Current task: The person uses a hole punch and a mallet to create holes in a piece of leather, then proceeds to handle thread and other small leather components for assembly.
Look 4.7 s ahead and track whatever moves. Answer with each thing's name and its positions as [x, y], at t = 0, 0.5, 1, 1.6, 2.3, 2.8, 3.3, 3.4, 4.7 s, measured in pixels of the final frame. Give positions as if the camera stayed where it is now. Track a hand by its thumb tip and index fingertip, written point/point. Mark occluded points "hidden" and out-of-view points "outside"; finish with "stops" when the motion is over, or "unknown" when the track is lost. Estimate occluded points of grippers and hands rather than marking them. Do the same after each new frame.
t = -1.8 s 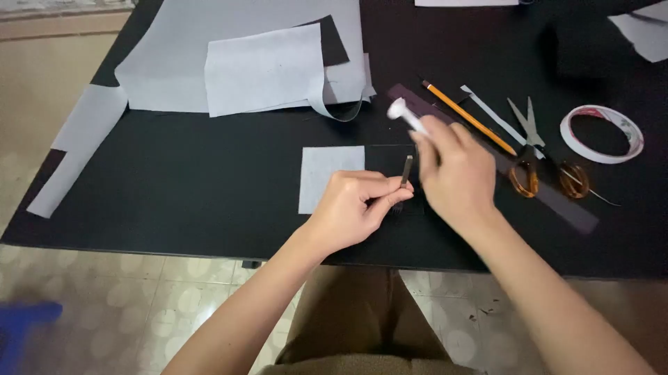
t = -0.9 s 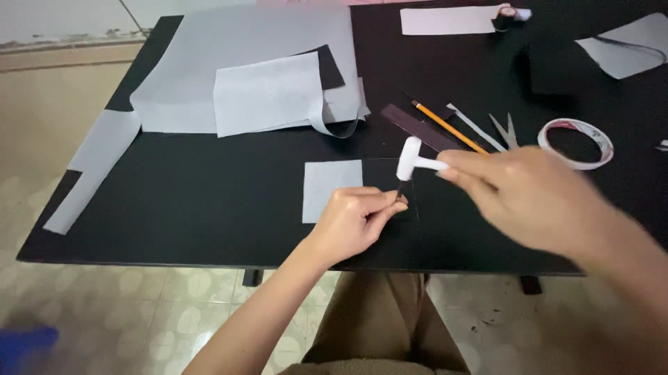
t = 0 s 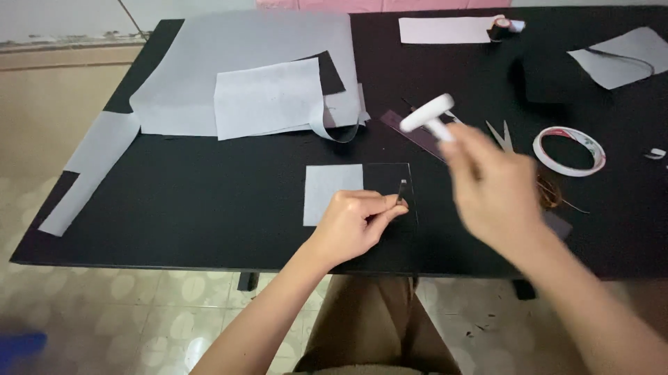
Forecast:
small white mallet: [438, 128] [388, 165] [392, 165] [391, 164] [392, 164] [393, 164] [440, 156] [449, 145] [399, 178]
metal pronged hole punch: [400, 197] [374, 181] [390, 193] [390, 192] [390, 194] [399, 195] [395, 193] [394, 196] [389, 198]
left hand: [404, 211]/[398, 214] [388, 191]/[391, 189] [392, 198]/[400, 187] [392, 199]/[399, 187] [392, 201]/[399, 188] [396, 205]/[405, 199] [399, 207]/[403, 202] [399, 208]/[402, 204] [394, 212]/[391, 210]
right hand: [449, 147]/[441, 134] [394, 178]/[402, 177] [401, 179]/[406, 177] [400, 177]/[406, 177] [400, 176]/[404, 174] [407, 182]/[406, 172] [449, 166]/[438, 165] [463, 161]/[450, 145] [417, 191]/[413, 180]

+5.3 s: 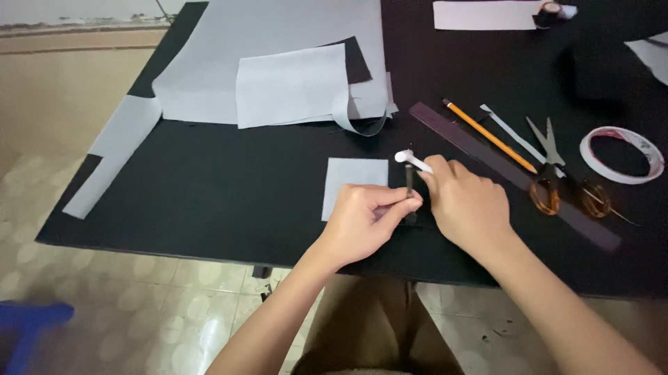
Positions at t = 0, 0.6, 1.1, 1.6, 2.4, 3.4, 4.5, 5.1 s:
left hand: [414, 201]/[420, 188] [413, 188]/[419, 180] [408, 190]/[417, 188] [413, 195]/[421, 186] [414, 203]/[423, 193] [412, 210]/[421, 201] [413, 210]/[420, 198] [412, 205]/[418, 195]
right hand: [423, 173]/[434, 175] [427, 172]/[432, 169] [428, 172]/[431, 167] [427, 173]/[432, 169] [425, 172]/[431, 170] [425, 174]/[429, 167] [425, 175]/[419, 160] [426, 177]/[418, 163]

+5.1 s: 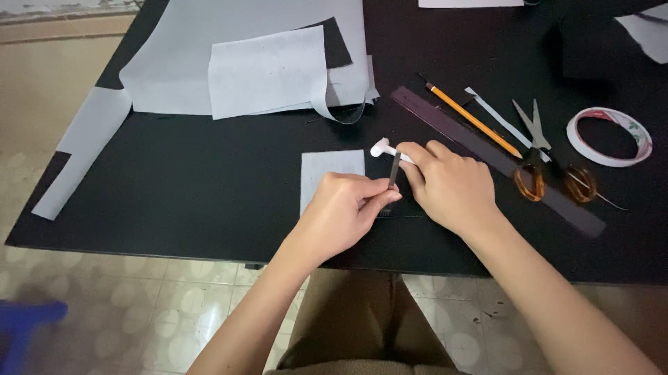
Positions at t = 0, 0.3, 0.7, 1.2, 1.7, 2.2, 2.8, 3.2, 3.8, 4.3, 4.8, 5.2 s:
metal pronged hole punch: [391, 182] [397, 182] [386, 186] [403, 193] [380, 188] [411, 196] [399, 194] [383, 199] [368, 177] [375, 176] stops
left hand: [393, 195]/[398, 185] [395, 197]/[400, 193] [391, 201]/[391, 202] [401, 197]/[394, 211] [387, 201]/[389, 202] [400, 199]/[392, 219] [395, 201]/[385, 219] [389, 208]/[387, 215] [374, 190]/[377, 180] [379, 188]/[384, 182] [381, 190]/[389, 191] [382, 190]/[388, 193]

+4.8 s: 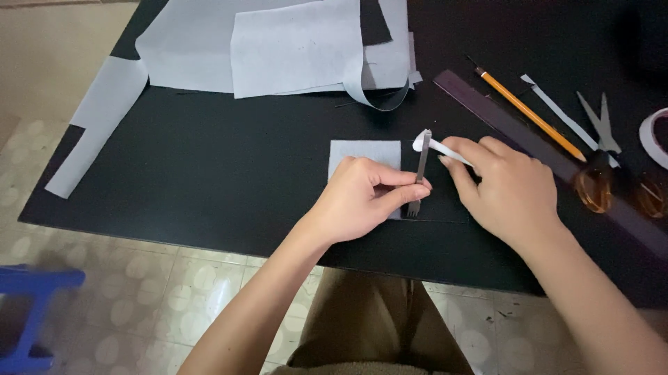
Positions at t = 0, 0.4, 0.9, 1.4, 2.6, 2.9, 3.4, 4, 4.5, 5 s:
small white mallet: [443, 149] [442, 149] [440, 148] [442, 148] [444, 148] [443, 149] [478, 133] [485, 130] [516, 109] [518, 97]
metal pronged hole punch: [420, 175] [419, 175] [417, 175] [421, 178] [423, 175] [425, 181] [422, 191] [421, 193] [422, 191] [420, 188]
left hand: [422, 189]/[430, 190] [424, 190]/[429, 193] [422, 189]/[422, 199] [425, 195]/[425, 200] [428, 189]/[405, 207] [424, 200]/[432, 183] [429, 211]/[423, 209] [426, 213]/[414, 215] [426, 213]/[421, 210] [426, 211]/[424, 203]
right hand: [448, 163]/[446, 147] [448, 163]/[446, 145] [449, 162]/[446, 148] [448, 162]/[445, 144] [449, 160]/[444, 144] [451, 160]/[442, 145] [489, 149]/[475, 132] [517, 161]/[490, 123] [543, 145]/[522, 107] [534, 127]/[520, 97]

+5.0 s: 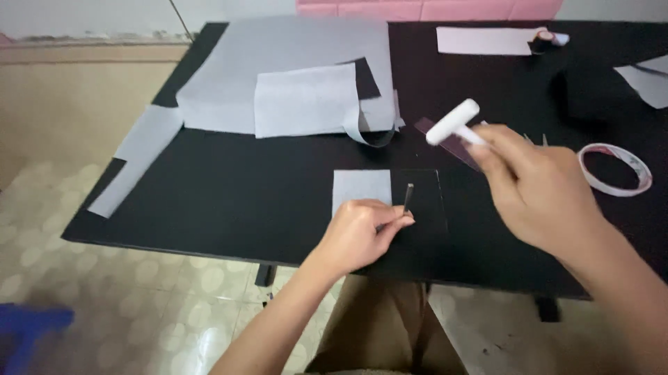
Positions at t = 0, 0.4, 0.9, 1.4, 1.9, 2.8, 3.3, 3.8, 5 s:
small white mallet: [468, 134] [417, 168] [414, 171] stops
metal pronged hole punch: [406, 204] [406, 207] [393, 203] [371, 179] [394, 193] [398, 194] stops
left hand: [411, 221]/[410, 216] [408, 223]/[413, 215] [404, 208]/[408, 203] [380, 187]/[380, 167] [398, 197]/[402, 186] stops
right hand: [480, 153]/[470, 135] [421, 180]/[421, 172] stops

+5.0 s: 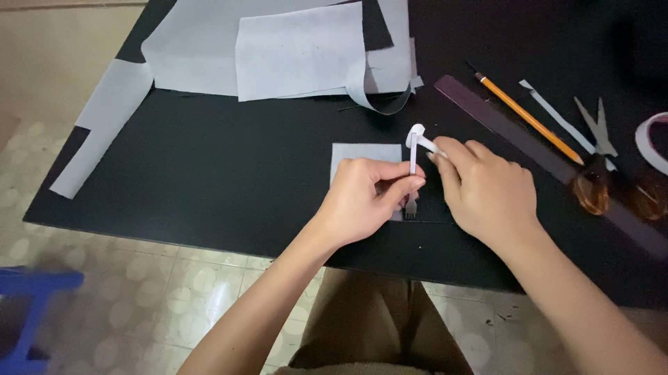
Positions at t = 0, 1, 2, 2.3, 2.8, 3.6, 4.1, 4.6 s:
small white mallet: [429, 145] [430, 146] [430, 145] [430, 145] [430, 144] [495, 148] [517, 138] [514, 120]
metal pronged hole punch: [412, 176] [415, 176] [413, 174] [415, 176] [419, 182] [421, 200] [423, 197] [386, 159]
grey and black leather rectangle: [402, 182] [402, 182] [402, 182] [402, 182] [402, 182] [402, 182] [402, 182] [401, 169]
left hand: [416, 182]/[420, 166] [419, 180]/[424, 164] [417, 177]/[422, 162] [419, 179]/[424, 163] [424, 192]/[431, 174] [425, 215]/[427, 204] [427, 215]/[430, 202] [396, 166]/[403, 167]
right hand: [441, 159]/[438, 148] [439, 158]/[438, 148] [440, 156]/[439, 147] [441, 159]/[436, 148] [440, 156]/[436, 147] [518, 174]/[492, 156] [539, 174]/[521, 145] [531, 152]/[524, 118]

